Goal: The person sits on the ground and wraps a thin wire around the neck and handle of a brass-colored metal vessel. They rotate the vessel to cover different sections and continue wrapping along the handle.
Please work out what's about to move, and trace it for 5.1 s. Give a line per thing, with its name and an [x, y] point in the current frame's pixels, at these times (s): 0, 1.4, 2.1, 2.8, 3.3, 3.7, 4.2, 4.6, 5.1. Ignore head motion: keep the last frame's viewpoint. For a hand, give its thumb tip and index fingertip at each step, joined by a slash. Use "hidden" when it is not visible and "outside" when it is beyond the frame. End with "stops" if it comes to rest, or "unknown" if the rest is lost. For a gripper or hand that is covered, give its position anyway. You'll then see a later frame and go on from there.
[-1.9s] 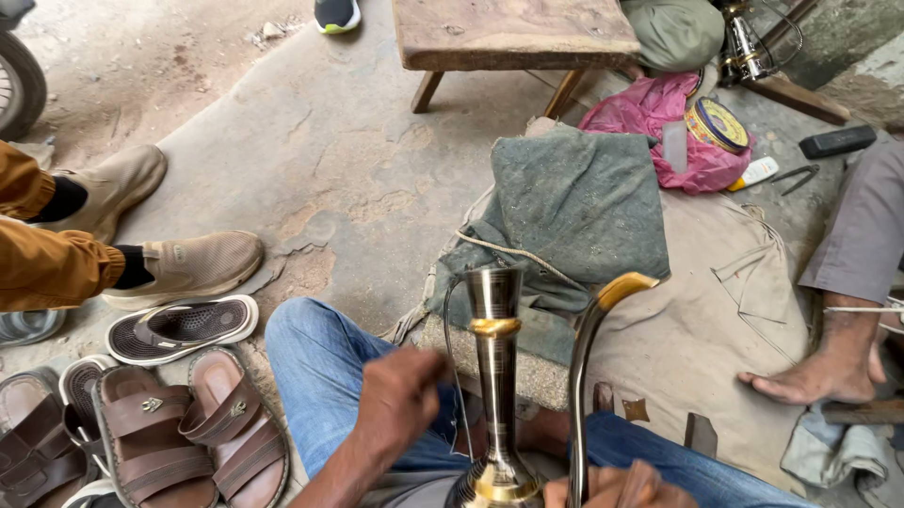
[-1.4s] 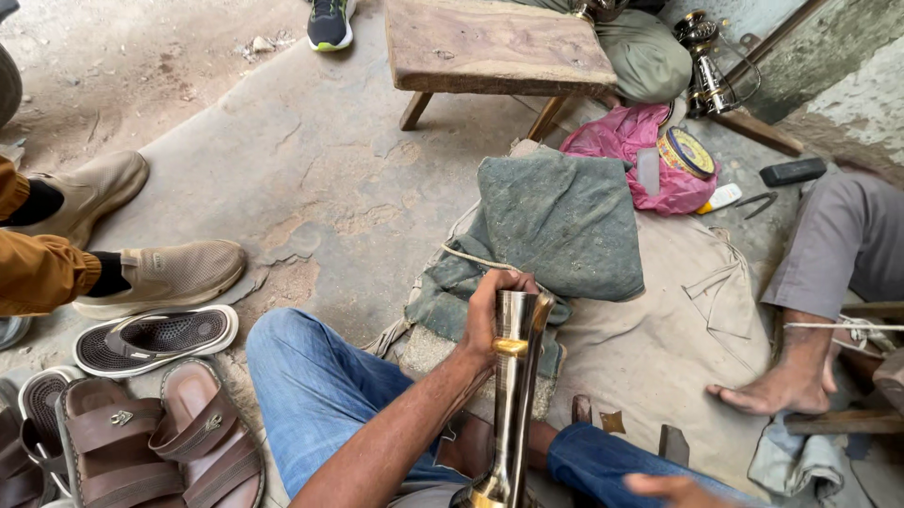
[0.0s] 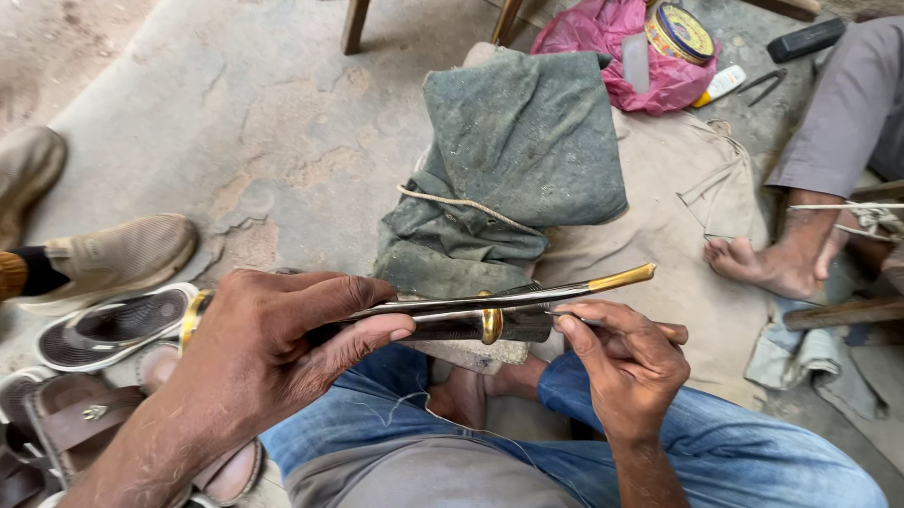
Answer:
black and brass ewer: [431, 322] [444, 313] [449, 316] [454, 316] [457, 316] [457, 313] [461, 301] [454, 314] [460, 317]
thin metal tool with wooden handle: [621, 325] [627, 336] [625, 361] [633, 326] [638, 337] [633, 319] [640, 369] [611, 341] [612, 343]
left hand: [407, 337]/[401, 300] [414, 318]/[401, 288] [420, 319]/[405, 292] [428, 329]/[408, 299] [429, 326]/[404, 298] [429, 333]/[413, 306] [452, 322]/[426, 298] [458, 337]/[422, 322] [459, 350]/[424, 340]
right hand: [566, 322]/[580, 305] [585, 325]/[598, 317] [576, 345]/[588, 339] [577, 316]/[586, 304] [597, 326]/[610, 311] [580, 310]/[594, 301] [596, 355]/[611, 352] [567, 341]/[592, 318] [564, 332]/[577, 317]

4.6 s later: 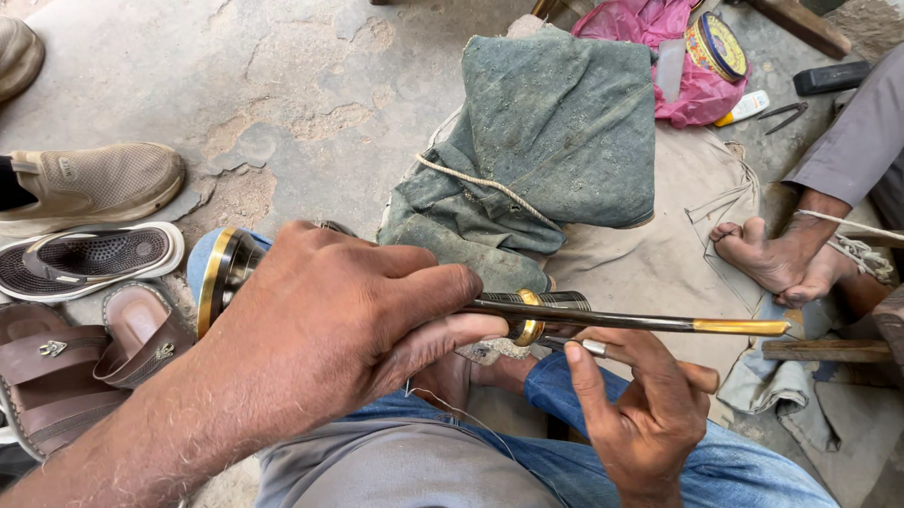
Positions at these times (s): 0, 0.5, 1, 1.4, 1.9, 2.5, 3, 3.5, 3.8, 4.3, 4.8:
thin metal tool with wooden handle: [621, 354] [630, 358] [625, 354] [625, 357] [611, 374] [622, 359] [622, 361] [624, 356] [620, 368] [627, 353] [626, 363]
left hand: [487, 336]/[444, 312] [485, 350]/[442, 331] [475, 366]/[454, 328] [488, 360]/[449, 337] [485, 352]/[449, 323] [481, 351]/[439, 329] [485, 347]/[444, 319] [479, 351]/[442, 326] [481, 347]/[439, 322] [480, 343]/[442, 322] [474, 347]/[431, 326]
right hand: [574, 347]/[605, 327] [578, 339]/[597, 326] [576, 333]/[590, 320] [573, 338]/[589, 323] [564, 353]/[579, 350] [574, 334]/[588, 322] [577, 341]/[593, 332] [579, 334]/[590, 324] [576, 350]/[588, 345] [580, 329]/[596, 319] [577, 340]/[594, 330]

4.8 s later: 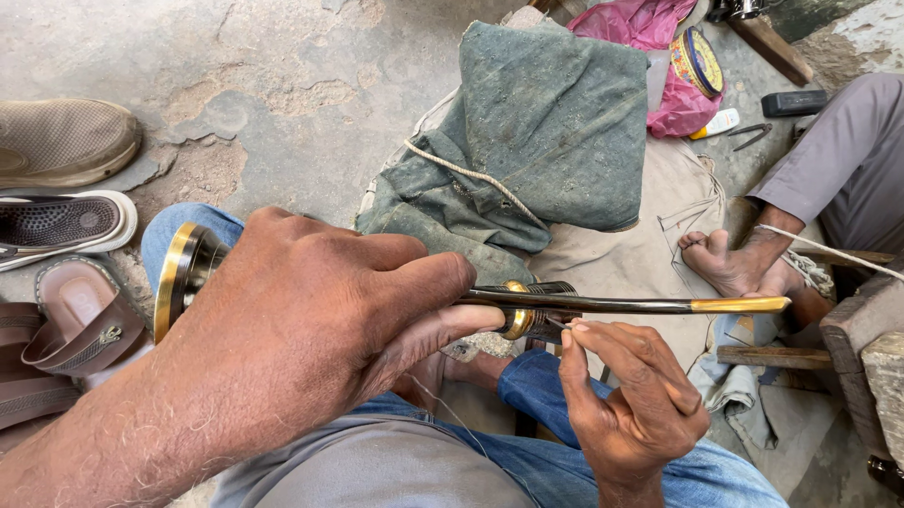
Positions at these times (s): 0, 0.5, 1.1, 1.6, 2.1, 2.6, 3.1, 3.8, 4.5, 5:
thin metal tool with wooden handle: [612, 358] [605, 365] [590, 367] [579, 369] [578, 356] [578, 344] [574, 342] [573, 352] [571, 342] [568, 350]
left hand: [471, 334]/[423, 310] [464, 331]/[425, 309] [412, 334]/[394, 305] [576, 359]/[552, 328] [467, 323]/[414, 308] [463, 339]/[423, 312] [460, 340]/[429, 311] [465, 343]/[426, 318] [464, 338]/[425, 316] [460, 347]/[423, 319]
right hand: [562, 334]/[582, 325] [561, 345]/[577, 339] [562, 344]/[570, 341] [554, 365]/[574, 366] [501, 420]/[503, 415] [525, 326]/[542, 315] [521, 327]/[539, 314] [517, 339]/[538, 329] [520, 325]/[540, 313] [517, 334]/[538, 323]

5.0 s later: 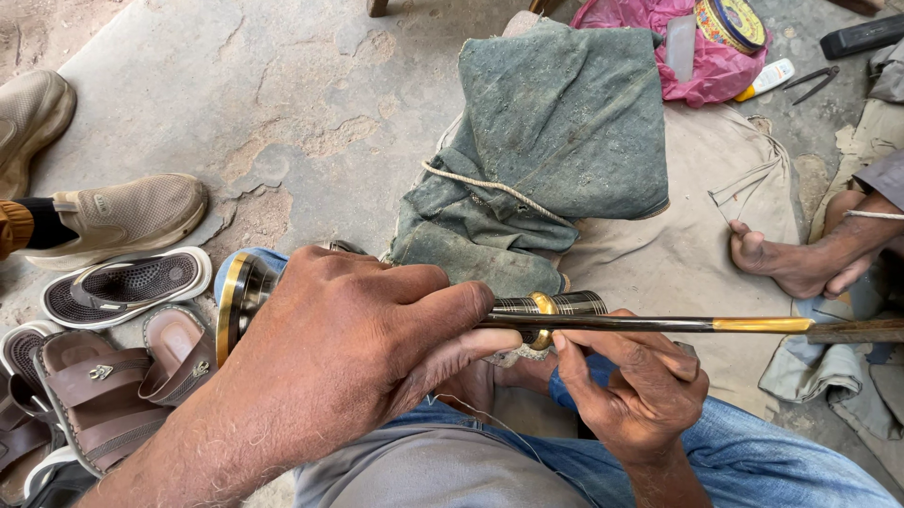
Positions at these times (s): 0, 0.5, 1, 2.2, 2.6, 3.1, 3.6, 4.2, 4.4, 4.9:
black and brass ewer: [504, 315] [503, 314] [503, 314] [481, 316] [503, 310] [490, 303] [494, 304] stops
thin metal tool with wooden handle: [619, 350] [622, 346] [620, 344] hidden [629, 334] [616, 335] [615, 335] [616, 337] [615, 334] [603, 347]
left hand: [490, 359]/[452, 334] [480, 362]/[454, 330] [470, 370]/[448, 335] [478, 316]/[435, 299] [497, 348]/[453, 321] [484, 343]/[448, 315] [491, 338]/[451, 315] [503, 332]/[454, 311] stops
right hand: [561, 338]/[581, 324] [566, 332]/[584, 324] [564, 332]/[584, 321] [597, 469]/[614, 456] [571, 334]/[587, 321] [560, 324]/[577, 311] [561, 324]/[574, 310] [561, 324]/[577, 313] [559, 321]/[574, 308] [555, 337]/[572, 327]

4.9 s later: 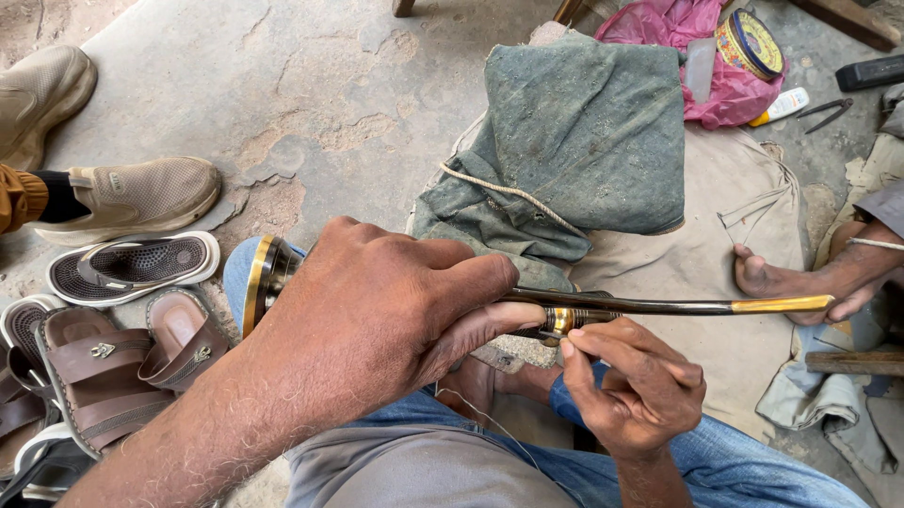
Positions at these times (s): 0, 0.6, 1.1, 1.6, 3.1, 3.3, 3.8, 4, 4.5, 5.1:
thin metal tool with wooden handle: [614, 353] [609, 344] [600, 353] [609, 343] [604, 346] [603, 344] [597, 347] [594, 349] [586, 352] [545, 322]
left hand: [523, 325]/[475, 304] [521, 327]/[484, 300] [523, 324]/[482, 299] [518, 334]/[483, 300] [519, 329]/[483, 297] [515, 331]/[483, 299] [516, 328]/[479, 299] [516, 327]/[476, 300] [515, 322]/[468, 302] [506, 335]/[485, 302]
right hand: [567, 340]/[585, 331] [557, 322]/[571, 312] [554, 340]/[571, 330] [557, 323]/[572, 312] [556, 326]/[570, 315] [554, 322]/[568, 309] [550, 328]/[565, 320] [548, 329]/[566, 320] [545, 336]/[561, 330] [458, 333]/[482, 322]

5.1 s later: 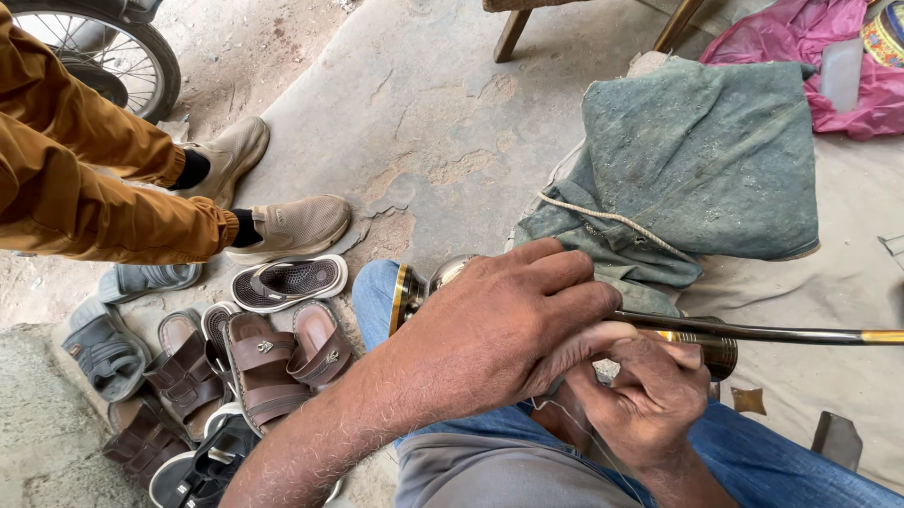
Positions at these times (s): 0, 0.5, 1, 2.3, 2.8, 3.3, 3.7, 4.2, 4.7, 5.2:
black and brass ewer: [621, 317] [622, 317] [620, 319] [623, 318] [603, 331] [614, 342] [617, 344] [613, 342] stops
thin metal tool with wooden handle: [657, 346] [652, 351] [654, 356] [662, 353] [631, 348] [634, 358] [635, 361] [633, 362] stops
left hand: [615, 349]/[594, 318] [614, 350]/[598, 313] [613, 345]/[598, 313] [616, 345]/[598, 312] [593, 358]/[584, 323] [603, 367]/[602, 330] [605, 369]/[604, 330] [600, 367]/[599, 328] [603, 362]/[597, 327] [600, 359]/[593, 323]
right hand: [565, 351]/[589, 341] [555, 351]/[584, 334] [557, 354]/[586, 335] [562, 350]/[590, 345] [537, 346]/[560, 344] [540, 348]/[564, 327] [539, 348]/[560, 332] [534, 356]/[560, 339] [531, 352]/[551, 347] [530, 351]/[551, 338]

